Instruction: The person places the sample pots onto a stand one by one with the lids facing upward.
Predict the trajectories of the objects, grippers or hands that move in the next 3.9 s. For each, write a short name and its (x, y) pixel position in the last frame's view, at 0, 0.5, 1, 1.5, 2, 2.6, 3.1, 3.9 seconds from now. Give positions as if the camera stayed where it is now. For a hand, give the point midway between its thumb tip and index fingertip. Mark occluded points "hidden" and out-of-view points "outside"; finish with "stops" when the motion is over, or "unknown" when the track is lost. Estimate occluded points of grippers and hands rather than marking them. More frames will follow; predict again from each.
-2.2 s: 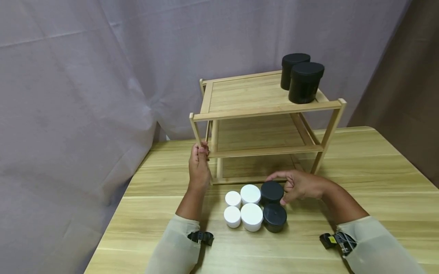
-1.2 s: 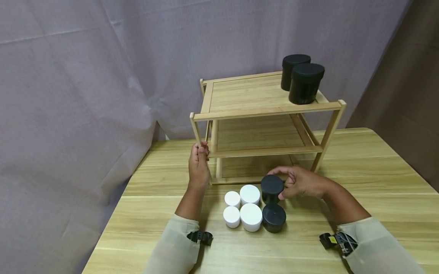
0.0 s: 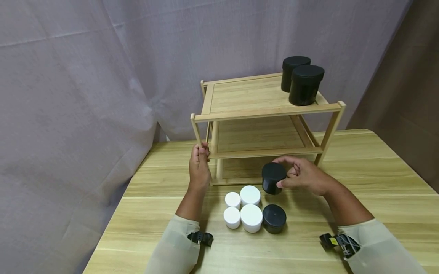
medium black lidded pot: (274, 178) (274, 177) (274, 173) (278, 169) (284, 167) (286, 167) (280, 168) (279, 149)
right hand: (282, 174) (282, 172) (281, 169) (285, 165) (292, 161) (295, 160) (287, 162) (289, 142)

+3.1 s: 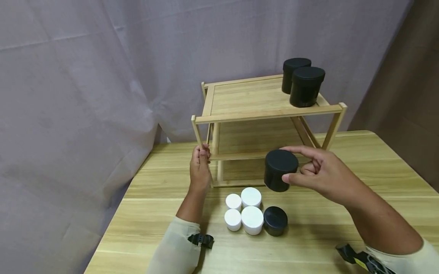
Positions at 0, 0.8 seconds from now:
medium black lidded pot: (281, 170) (280, 151)
right hand: (288, 163) (290, 144)

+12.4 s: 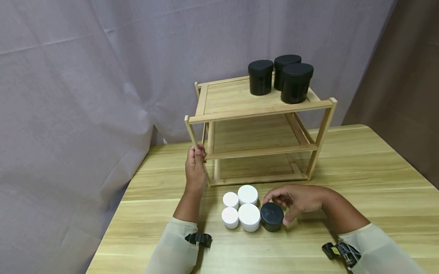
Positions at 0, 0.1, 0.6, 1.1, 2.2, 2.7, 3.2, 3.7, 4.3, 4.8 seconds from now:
short black lidded pot: (272, 216) (272, 216) (272, 216) (271, 216) (270, 214) (276, 214) (274, 208) (273, 196) (269, 187) (270, 174)
right hand: (280, 213) (280, 213) (280, 213) (280, 212) (279, 208) (282, 206) (280, 199) (280, 189) (276, 182) (277, 170)

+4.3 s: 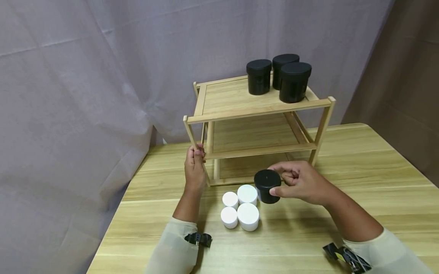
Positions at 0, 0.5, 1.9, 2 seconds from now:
short black lidded pot: (268, 186) (269, 174) (267, 135) (268, 132)
right hand: (275, 182) (275, 170) (275, 130) (276, 126)

